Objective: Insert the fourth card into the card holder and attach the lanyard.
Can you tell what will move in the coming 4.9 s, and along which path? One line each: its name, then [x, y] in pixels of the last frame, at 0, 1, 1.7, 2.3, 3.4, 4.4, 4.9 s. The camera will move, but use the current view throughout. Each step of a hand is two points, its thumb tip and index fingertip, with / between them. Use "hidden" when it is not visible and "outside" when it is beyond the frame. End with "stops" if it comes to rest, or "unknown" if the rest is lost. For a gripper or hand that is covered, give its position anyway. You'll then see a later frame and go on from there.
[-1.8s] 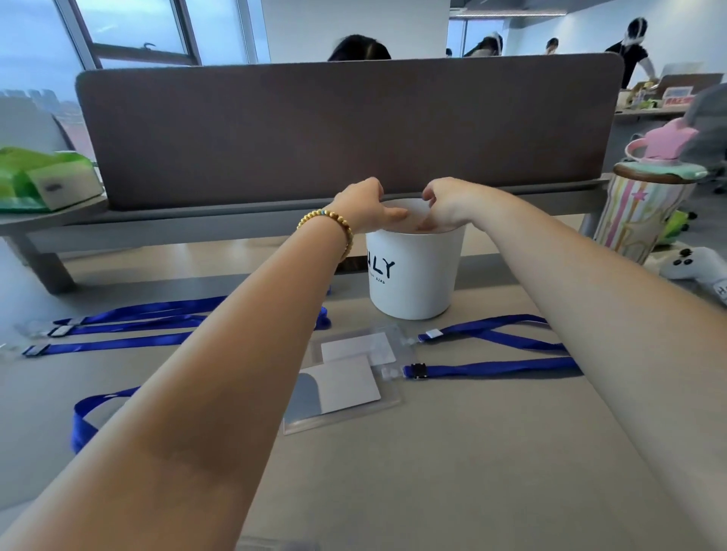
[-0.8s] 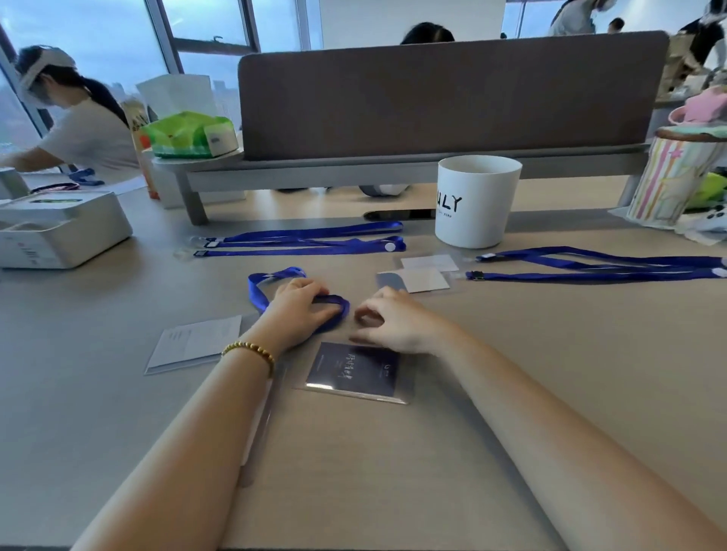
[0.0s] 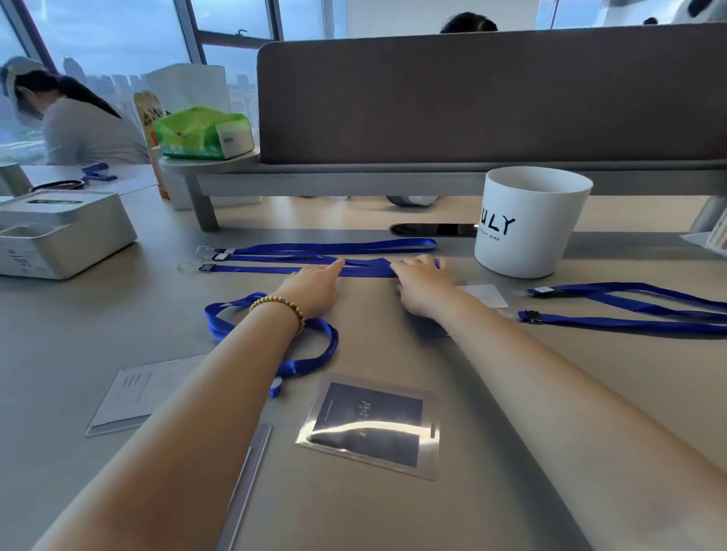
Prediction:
clear holder with navy card: [369, 423] [369, 423] [369, 423] [369, 423] [389, 360] [416, 377] [405, 371]
blue lanyard with white clasp: [284, 269] [370, 274] [448, 389] [502, 416] [517, 427] [517, 396] [540, 443]
left hand: [330, 285]/[340, 252] [309, 211]/[328, 215] [430, 366]/[436, 343] [452, 357]/[446, 350] [432, 383]/[392, 338] [426, 394]/[417, 352] [433, 415]/[403, 349]
right hand: [403, 282]/[392, 269] [469, 291]/[464, 296] [428, 362]/[434, 328] [473, 369]/[467, 333] [488, 334]/[490, 361] [539, 283]/[523, 300] [504, 319]/[499, 334]

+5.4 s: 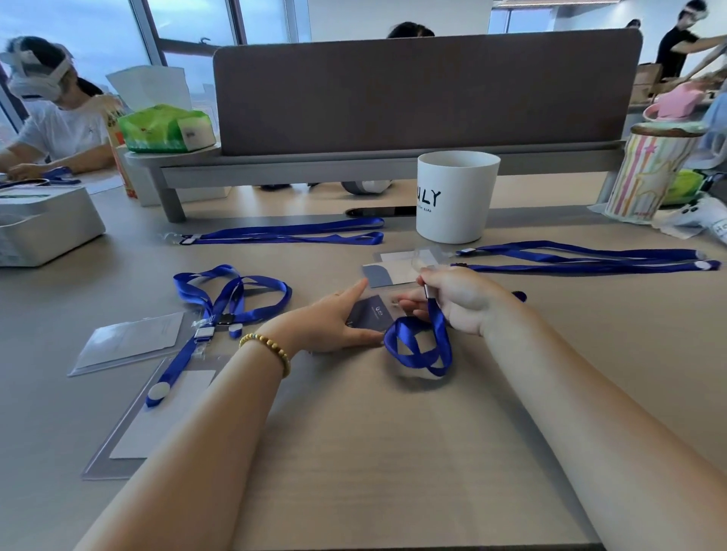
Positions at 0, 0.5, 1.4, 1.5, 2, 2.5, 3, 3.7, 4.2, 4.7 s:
clear holder with navy card: [369, 314] [346, 307] [348, 328] [349, 329] [337, 333] [335, 341] [328, 339] [331, 337] [331, 341] [339, 359]
left hand: [387, 335]/[368, 277] [358, 253]/[352, 268] [375, 279]/[366, 289] [374, 288]/[374, 290] [377, 285]/[385, 277] [393, 308]/[374, 301] [382, 303]/[363, 296] [375, 292]/[378, 287] [378, 293]/[387, 289] [382, 301]/[380, 308]
right hand: [417, 270]/[413, 282] [408, 277]/[396, 290] [393, 302]/[382, 318] [393, 303]/[389, 315] [393, 292]/[390, 300] [390, 296]/[387, 302] [387, 306]/[380, 310] [377, 303]/[373, 309] [381, 301]/[375, 305] [379, 298]/[375, 307]

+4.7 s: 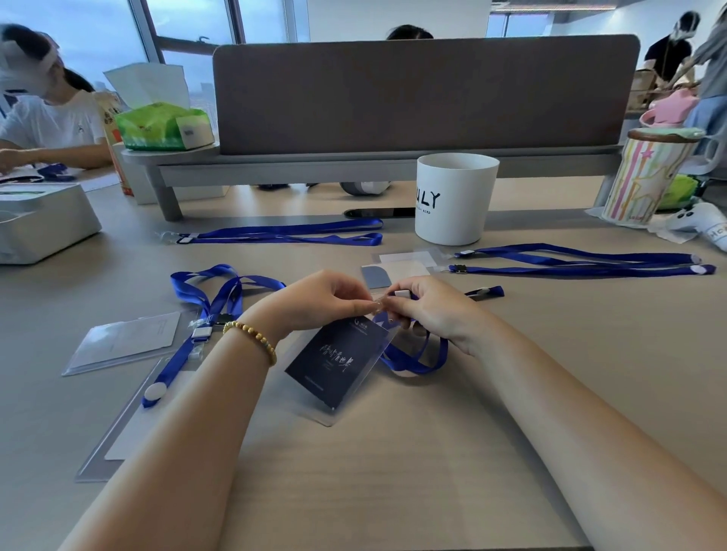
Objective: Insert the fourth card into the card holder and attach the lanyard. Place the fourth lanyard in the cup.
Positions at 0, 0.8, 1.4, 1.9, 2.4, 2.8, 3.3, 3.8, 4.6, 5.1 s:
clear holder with navy card: [338, 360] [356, 363] [351, 362] [355, 364] [310, 360] [346, 341] [385, 320] [455, 324] [448, 290] [441, 292]
blue lanyard with white clasp: [416, 354] [423, 352] [421, 354] [424, 354] [426, 317] [503, 313] [553, 286] [587, 292] [634, 287] [587, 288]
left hand: [381, 302]/[379, 309] [380, 302]/[382, 307] [381, 304]/[385, 308] [384, 304]/[387, 307] [354, 315]/[359, 318] [412, 333]/[396, 307] [394, 337]/[377, 290] [440, 337]/[447, 320] [439, 296]/[442, 276] [417, 286]/[421, 279]
right hand: [378, 299]/[375, 308] [386, 298]/[383, 303] [385, 301]/[380, 307] [388, 302]/[380, 308] [421, 287]/[413, 285] [486, 281]/[478, 273] [605, 255]/[598, 262] [663, 256]/[640, 240] [541, 281]/[552, 270] [528, 280]/[528, 270]

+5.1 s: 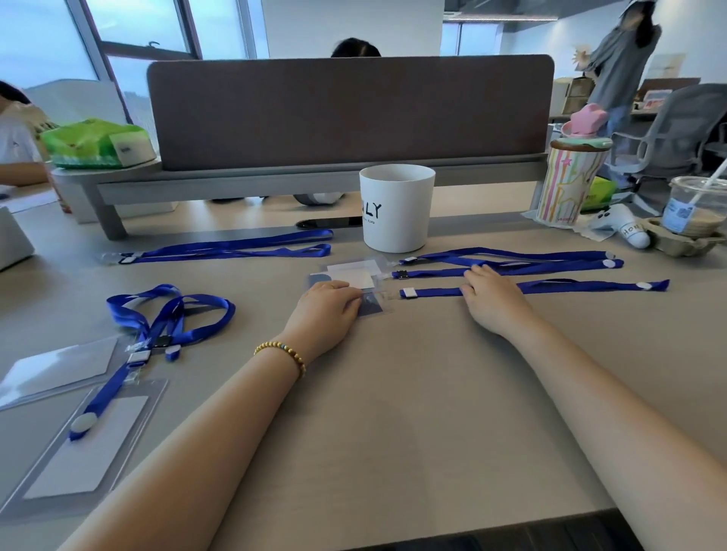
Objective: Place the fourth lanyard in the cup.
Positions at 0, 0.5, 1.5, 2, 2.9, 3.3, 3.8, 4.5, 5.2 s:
clear holder with navy card: [367, 303] [345, 308] stops
blue lanyard with silver clasp: [139, 311] [139, 311] [177, 271] [201, 213] [261, 277] [294, 303] [332, 333] [353, 369] [360, 376]
clear holder with gray-striped card: [59, 370] [59, 370] [209, 337] [277, 322] [286, 390] [257, 423] [236, 397] [257, 418] [243, 376]
left hand: [358, 296]/[364, 289] [224, 314]/[215, 294] [141, 198]/[146, 195] [184, 209]/[197, 207] [240, 275]/[255, 269] [268, 289]/[264, 290] [265, 326]/[274, 324] [276, 363]/[283, 350] [289, 320]/[287, 319]
right hand: [462, 284]/[464, 274] [312, 320]/[298, 323] [215, 340]/[208, 317] [248, 297]/[246, 307] [277, 300]/[282, 304] [270, 304]/[270, 291] [329, 311]/[324, 322] [311, 328]/[305, 339] [294, 335]/[296, 342]

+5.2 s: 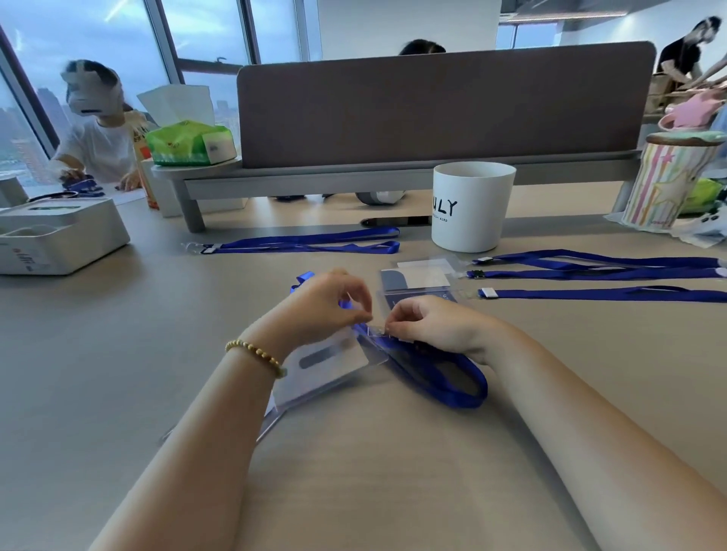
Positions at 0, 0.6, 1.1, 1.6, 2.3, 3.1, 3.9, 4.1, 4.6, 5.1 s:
blue lanyard with silver clasp: [441, 375] [426, 372] [417, 375] [414, 378] [413, 373] [423, 378] [426, 370] [421, 368] [421, 370] [410, 374]
clear holder with gray-striped card: [319, 366] [343, 356] [289, 324] [281, 335] [280, 335] [285, 325] [291, 324] hidden hidden hidden
left hand: [374, 312]/[373, 310] [378, 331]/[358, 335] [370, 324]/[357, 335] [345, 339]/[353, 335] [357, 322]/[347, 335] [368, 346]/[346, 346] [356, 314]/[353, 329] [346, 312]/[349, 329] [369, 317]/[370, 292] [346, 309]/[365, 273]
right hand: [380, 327]/[382, 334] [377, 327]/[376, 333] [374, 322]/[368, 336] [375, 329]/[360, 338] [372, 327]/[360, 333] [371, 326]/[368, 347] [370, 319]/[365, 336] [371, 315]/[366, 334] [371, 317]/[368, 338] [367, 312]/[363, 334]

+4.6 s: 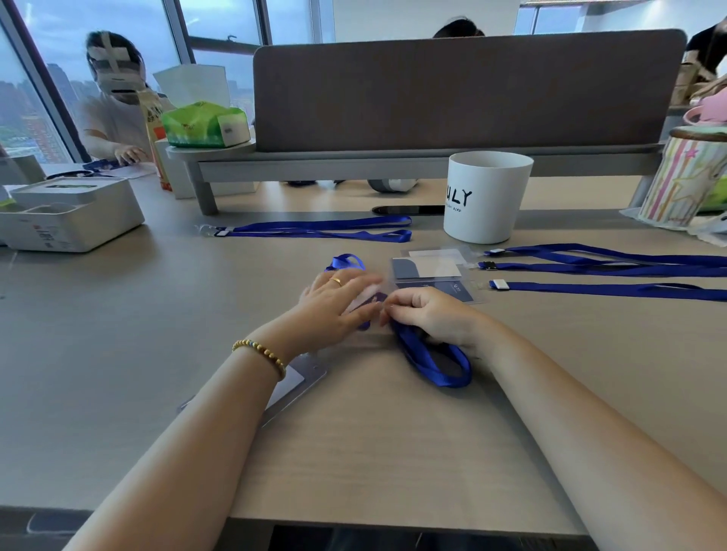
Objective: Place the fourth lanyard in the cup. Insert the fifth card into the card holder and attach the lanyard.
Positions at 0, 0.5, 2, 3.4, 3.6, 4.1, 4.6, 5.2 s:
blue lanyard with silver clasp: [432, 357] [420, 361] [416, 285] [488, 148] hidden hidden hidden hidden
blue lanyard with clear clip: [317, 229] [317, 229] [317, 229] [317, 229] [317, 229] [317, 229] [317, 229] [307, 214]
left hand: [381, 304]/[383, 280] [359, 295]/[379, 261] [416, 307]/[392, 240] [479, 140]/[479, 137] [485, 150]/[475, 164] [348, 215]/[351, 207] [302, 261]/[299, 252] [295, 213]/[306, 238]
right hand: [384, 304]/[381, 325] [379, 299]/[375, 321] [430, 238]/[404, 236] [506, 146]/[502, 139] [485, 161]/[492, 151] [450, 196]/[435, 179] [364, 249]/[361, 235] [338, 219]/[333, 219]

